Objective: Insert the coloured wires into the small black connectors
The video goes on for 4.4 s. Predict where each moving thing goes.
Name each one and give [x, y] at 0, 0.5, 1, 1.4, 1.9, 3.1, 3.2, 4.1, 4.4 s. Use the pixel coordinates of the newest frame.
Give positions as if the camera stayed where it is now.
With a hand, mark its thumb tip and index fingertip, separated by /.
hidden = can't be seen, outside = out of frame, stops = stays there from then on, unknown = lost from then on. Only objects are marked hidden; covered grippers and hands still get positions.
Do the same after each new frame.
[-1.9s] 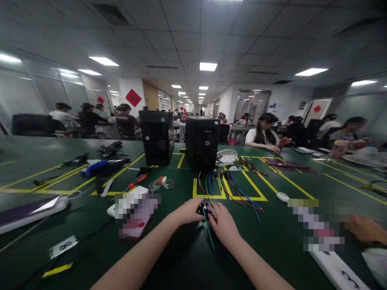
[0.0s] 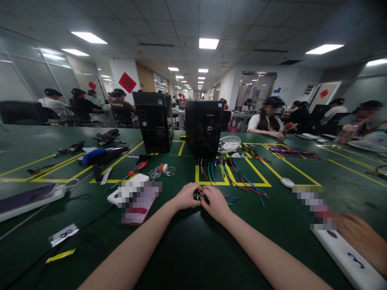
left hand: [202, 202]/[201, 195] [202, 202]/[201, 195] [203, 202]/[202, 194] [200, 195]/[200, 189] [204, 200]/[207, 192] [201, 194]/[199, 187] [202, 195]/[200, 188] [203, 197]/[201, 190] [201, 193]/[198, 187]
right hand: [203, 199]/[201, 198] [202, 199]/[200, 199] [205, 193]/[202, 193] [197, 210]/[194, 209] [207, 194]/[205, 192] [203, 198]/[200, 196] [208, 193]/[205, 188] [210, 189]/[206, 189] [203, 200]/[198, 199]

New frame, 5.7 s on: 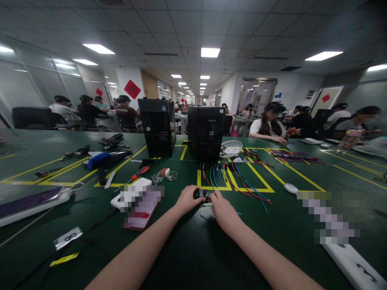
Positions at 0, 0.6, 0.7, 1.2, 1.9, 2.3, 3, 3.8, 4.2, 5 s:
small black connector with coloured wires: [203, 195] [216, 201] [234, 190] [262, 191] [264, 189] stops
left hand: [203, 198]/[201, 191] [209, 209]/[210, 189] [208, 206]/[210, 191] [207, 205]/[211, 197] stops
right hand: [214, 203]/[209, 201] [219, 204]/[221, 199] [235, 193]/[239, 191] [260, 191]/[268, 193] [261, 188]/[270, 191] [276, 186]/[275, 185] [267, 186]/[267, 185] [268, 186]/[266, 187] [274, 188]/[271, 188] [272, 191]/[269, 191]

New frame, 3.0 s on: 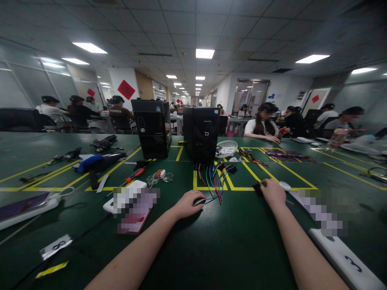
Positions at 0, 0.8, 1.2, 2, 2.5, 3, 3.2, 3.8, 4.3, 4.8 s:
small black connector with coloured wires: [258, 189] [258, 188] [261, 190] [259, 190] [259, 191] [260, 192] [260, 192] [260, 192] [259, 191] [241, 196]
right hand: [262, 184]/[261, 183] [262, 184]/[260, 185] [268, 186]/[265, 186] [266, 189]/[264, 189] [266, 193]/[263, 193] [267, 184]/[264, 182] [266, 184]/[264, 185] [265, 184]/[263, 186] [265, 185]/[263, 184] [245, 191]/[240, 191]

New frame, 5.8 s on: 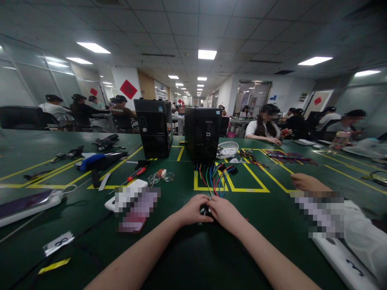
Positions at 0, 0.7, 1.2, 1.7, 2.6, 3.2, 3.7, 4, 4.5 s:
small black connector with coloured wires: [205, 210] [201, 204] [202, 202] [199, 198] [191, 191] [200, 198] stops
left hand: [213, 223]/[213, 207] [205, 211]/[203, 202] [206, 210]/[205, 201] [203, 202]/[200, 196] [194, 193]/[189, 190] [202, 204]/[198, 198] [201, 206]/[201, 200] [202, 206]/[201, 199] [202, 204]/[200, 197]
right hand: [210, 207]/[206, 207] [205, 210]/[200, 199] [208, 205]/[206, 204] [205, 198]/[203, 198] [196, 190]/[192, 190] [204, 198]/[203, 197] [202, 203]/[200, 203] stops

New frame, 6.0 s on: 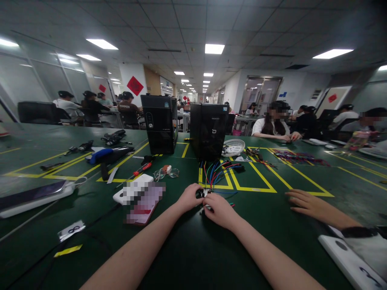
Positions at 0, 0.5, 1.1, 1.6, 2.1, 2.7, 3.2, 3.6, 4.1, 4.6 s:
small black connector with coloured wires: [201, 193] [204, 195] [203, 195] [205, 195] [209, 198] [235, 185] [268, 190] [265, 191] stops
left hand: [205, 199]/[204, 193] [207, 201]/[206, 192] [207, 200]/[206, 193] [207, 200]/[206, 192] [209, 204]/[210, 194] [207, 201]/[210, 185] [207, 203]/[211, 187] [208, 204]/[212, 192] [208, 204]/[211, 197] [208, 204]/[211, 197]
right hand: [206, 207]/[204, 207] [214, 195]/[211, 195] [211, 202]/[206, 202] [215, 216]/[208, 213] [214, 202]/[212, 199] [236, 189]/[239, 184] [265, 187]/[273, 189] [270, 186]/[268, 183] [269, 187]/[267, 187] [267, 187]/[266, 187]

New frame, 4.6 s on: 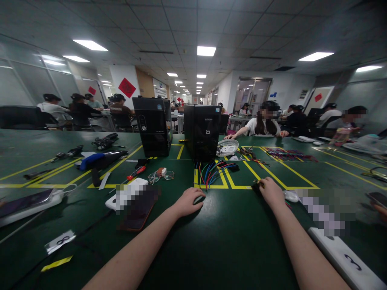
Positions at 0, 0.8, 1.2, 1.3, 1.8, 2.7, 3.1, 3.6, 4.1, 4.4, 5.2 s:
small black connector with coloured wires: [257, 188] [260, 188] [260, 187] [259, 187] [259, 187] [261, 188] [259, 188] [259, 187] [259, 187] [259, 188] [221, 193]
left hand: [203, 204]/[206, 197] [203, 204]/[207, 197] [203, 203]/[206, 197] [203, 203]/[206, 197] [203, 204]/[206, 198] [203, 203]/[206, 197] [203, 203]/[206, 197] [203, 203]/[207, 197] [203, 203]/[206, 198] [203, 203]/[206, 197] [200, 196]/[203, 194]
right hand: [260, 184]/[259, 184] [269, 180]/[267, 179] [267, 184]/[264, 181] [266, 184]/[263, 181] [265, 185]/[262, 183] [268, 182]/[265, 181] [267, 185]/[263, 185] [266, 185]/[263, 185] [265, 185]/[262, 185] [265, 185]/[263, 186] [224, 201]/[226, 190]

